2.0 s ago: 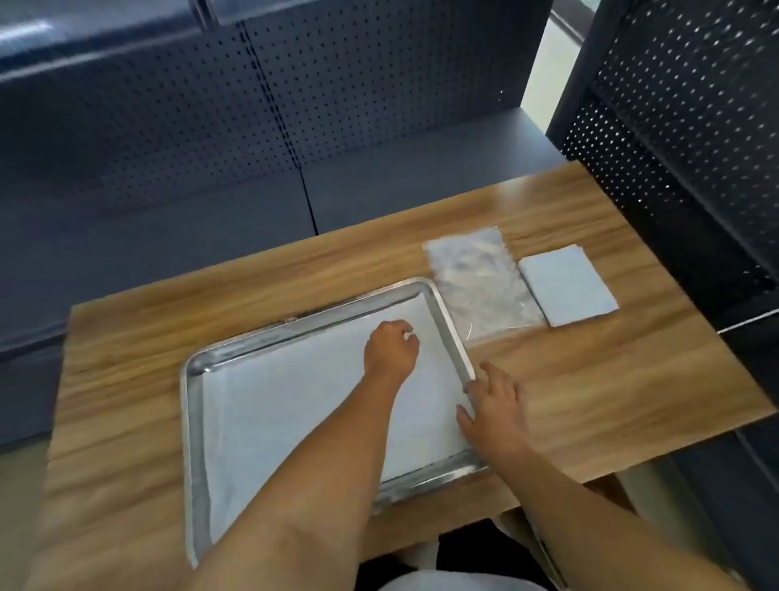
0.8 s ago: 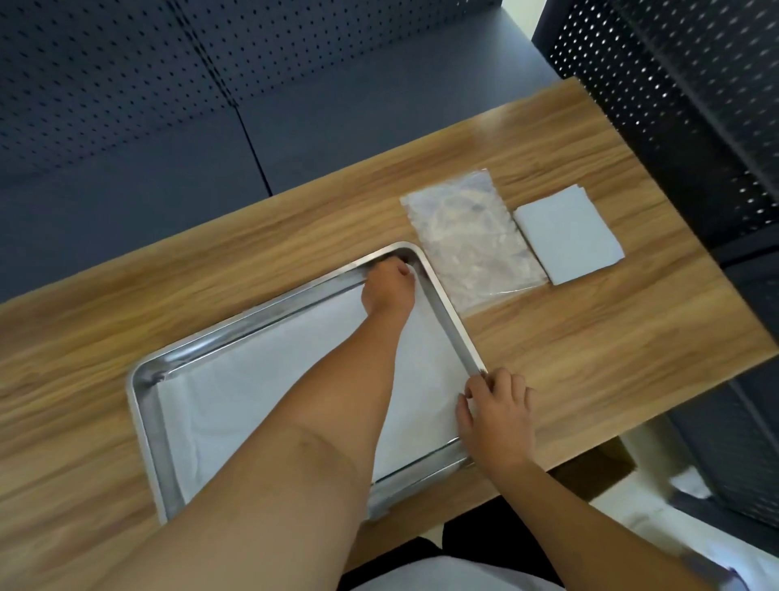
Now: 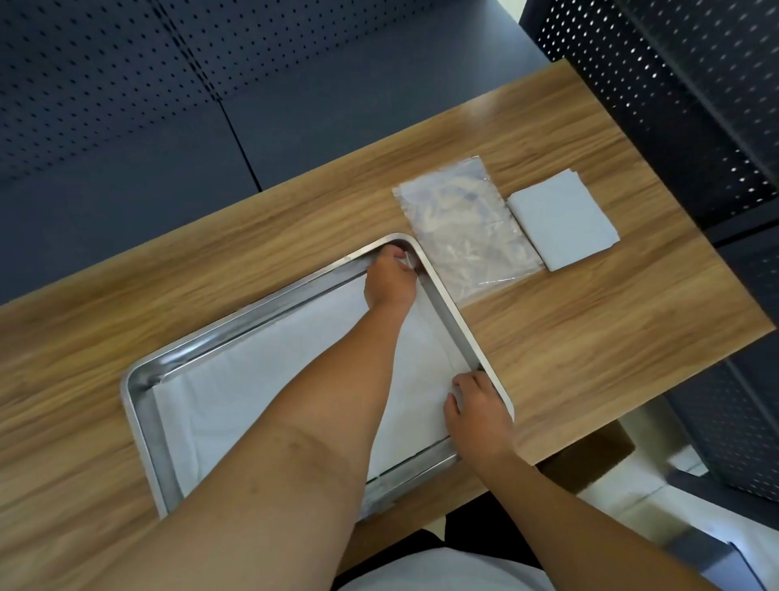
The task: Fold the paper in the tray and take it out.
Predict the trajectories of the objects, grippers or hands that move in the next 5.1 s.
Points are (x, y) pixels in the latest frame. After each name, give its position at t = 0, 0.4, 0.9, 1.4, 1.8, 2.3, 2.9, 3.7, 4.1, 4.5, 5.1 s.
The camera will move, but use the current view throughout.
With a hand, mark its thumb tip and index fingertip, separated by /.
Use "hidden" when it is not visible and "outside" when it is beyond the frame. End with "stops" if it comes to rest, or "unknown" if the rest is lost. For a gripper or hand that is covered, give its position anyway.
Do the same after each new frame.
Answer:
white paper sheet: (296, 368) (294, 373) (279, 374) (273, 379) (269, 383) (268, 375) (346, 396) (320, 398) (310, 404) stops
left hand: (406, 270)/(405, 256) (408, 264)/(399, 255) (403, 289)/(388, 272) (395, 293)/(379, 280) (393, 295)/(379, 284) (387, 283)/(370, 265) (370, 282)/(357, 262) (310, 301)/(310, 282) (292, 312)/(295, 299) (291, 317)/(292, 306) (279, 322)/(282, 310)
right hand: (452, 391)/(453, 381) (451, 385)/(460, 375) (445, 370)/(450, 366) (419, 374)/(444, 369) (430, 363)/(441, 372) (465, 386)/(463, 373) (464, 391)/(460, 391) (381, 438)/(393, 449) (349, 462)/(364, 470) (348, 456)/(361, 464) (334, 461)/(357, 466)

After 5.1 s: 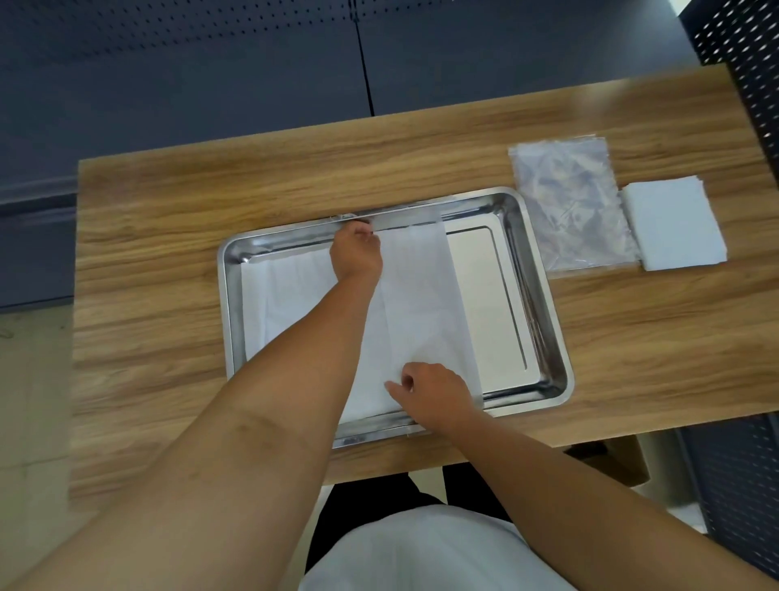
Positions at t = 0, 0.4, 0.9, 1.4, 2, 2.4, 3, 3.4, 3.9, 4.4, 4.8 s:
white paper sheet: (371, 327) (344, 307) (351, 316) (361, 324) (360, 328) (363, 331) (369, 311) (358, 311) (352, 284) (353, 285) (363, 337)
left hand: (370, 240)/(375, 230) (444, 235)/(445, 236) (416, 251)/(422, 250) (397, 363)/(395, 371) (403, 375)/(400, 380) (344, 373)/(341, 375) (263, 400)/(243, 387) (255, 401)/(253, 396) (262, 412)/(257, 396) (282, 399)/(276, 389) (316, 415)/(315, 381)
right hand: (392, 377)/(409, 390) (456, 358)/(450, 370) (476, 360)/(482, 368) (484, 378)/(483, 380) (486, 382)/(486, 385) (457, 338)/(465, 352) (299, 331)/(303, 339) (266, 324)/(274, 338) (255, 290)/(257, 292) (284, 265)/(283, 263) (316, 263)/(315, 260)

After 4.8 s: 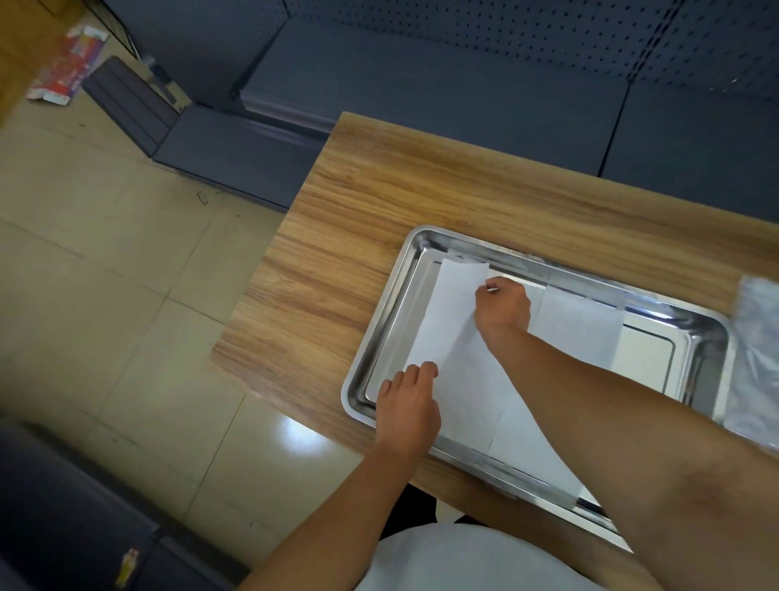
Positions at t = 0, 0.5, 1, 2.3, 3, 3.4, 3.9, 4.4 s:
white paper sheet: (493, 372) (499, 376) (504, 361) (508, 370) (510, 364) (513, 366) (519, 367) (518, 372)
left hand: (417, 411)/(432, 383) (390, 382)/(396, 375) (401, 400)/(397, 392) (400, 399)/(393, 388) (440, 276)/(433, 268) (450, 278)/(440, 279) (455, 282)/(454, 276) (453, 280)/(457, 274)
right hand: (486, 285)/(484, 281) (484, 307)/(487, 300) (452, 408)/(452, 417) (443, 412)/(456, 426) (400, 399)/(410, 401) (393, 407)/(400, 399) (392, 391)/(414, 398) (411, 398)/(410, 409)

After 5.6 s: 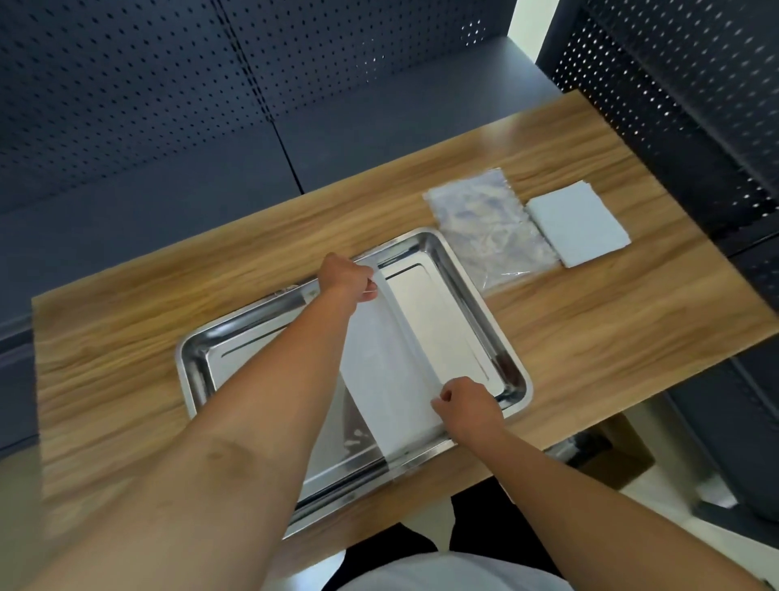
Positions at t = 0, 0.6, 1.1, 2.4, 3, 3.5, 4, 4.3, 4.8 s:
white paper sheet: (386, 366) (387, 364) (382, 359) (368, 341) (357, 340) (353, 358) (353, 372) (350, 376) (388, 396)
left hand: (372, 276)/(357, 268) (339, 311)/(339, 303) (351, 363)/(338, 383) (339, 349)/(337, 329) (319, 333)/(308, 335) (299, 330)/(301, 316) (311, 364)/(322, 339) (326, 355)/(341, 331) (354, 349)/(375, 359)
right hand: (437, 399)/(444, 406) (446, 374)/(454, 381) (411, 339)/(417, 339) (415, 331)/(405, 319) (401, 312)/(400, 310) (379, 305)/(370, 306) (382, 346)/(374, 339) (346, 338)/(340, 349) (387, 379)/(377, 370)

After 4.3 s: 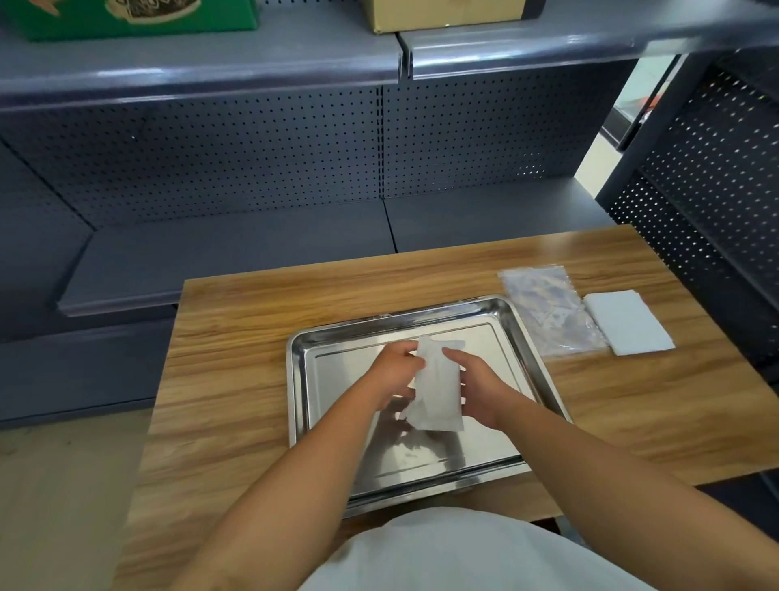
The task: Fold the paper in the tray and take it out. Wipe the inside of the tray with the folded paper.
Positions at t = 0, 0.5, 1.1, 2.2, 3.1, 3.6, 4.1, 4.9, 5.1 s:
white paper sheet: (436, 385) (458, 415) (514, 380) (310, 460) (494, 349) (460, 334) (350, 346) (333, 393) (358, 392)
left hand: (421, 363)/(435, 348) (445, 363)/(454, 380) (300, 407)/(277, 388) (298, 422)/(297, 404) (296, 398)/(288, 373) (296, 396)/(287, 372) (294, 396)/(287, 371) (294, 391)/(289, 377) (323, 349)/(324, 350)
right hand: (442, 352)/(432, 363) (461, 399)/(451, 392) (532, 391)/(529, 369) (313, 467)/(307, 461) (498, 343)/(500, 335) (462, 333)/(469, 326) (352, 356)/(352, 340) (335, 376)/(322, 376) (349, 383)/(336, 369)

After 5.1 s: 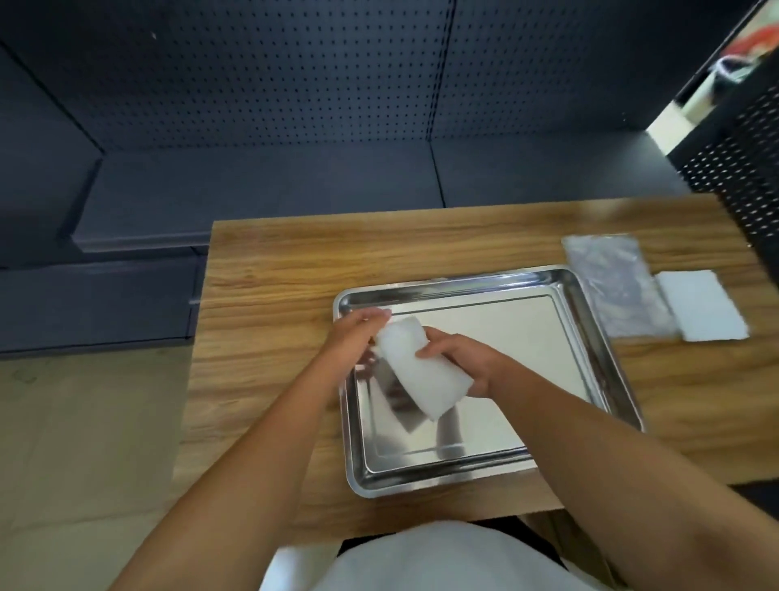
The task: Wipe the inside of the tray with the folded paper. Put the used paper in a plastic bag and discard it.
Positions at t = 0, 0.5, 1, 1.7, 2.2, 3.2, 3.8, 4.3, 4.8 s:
white paper sheet: (422, 367) (536, 380) (690, 369) outside (725, 336) (664, 342) (643, 353) (661, 355) (682, 352)
clear plastic bag: (618, 285) (618, 285) (618, 285) (636, 281) (649, 326) (561, 362) (567, 387) (587, 379) (603, 371)
left hand: (384, 316)/(383, 317) (507, 355)/(521, 344) (638, 319)/(643, 319) (635, 318)/(638, 325) (610, 372)/(647, 375) (494, 361)/(510, 369) (633, 389)/(626, 302) (605, 350)/(618, 334) (599, 343)/(631, 323)
right hand: (417, 358)/(398, 340) (538, 381)/(516, 376) (675, 375)/(668, 368) (763, 378)/(763, 389) (718, 296)/(697, 314) (640, 346)/(637, 345) (619, 359)/(605, 350) (643, 370)/(635, 364) (679, 364)/(668, 340)

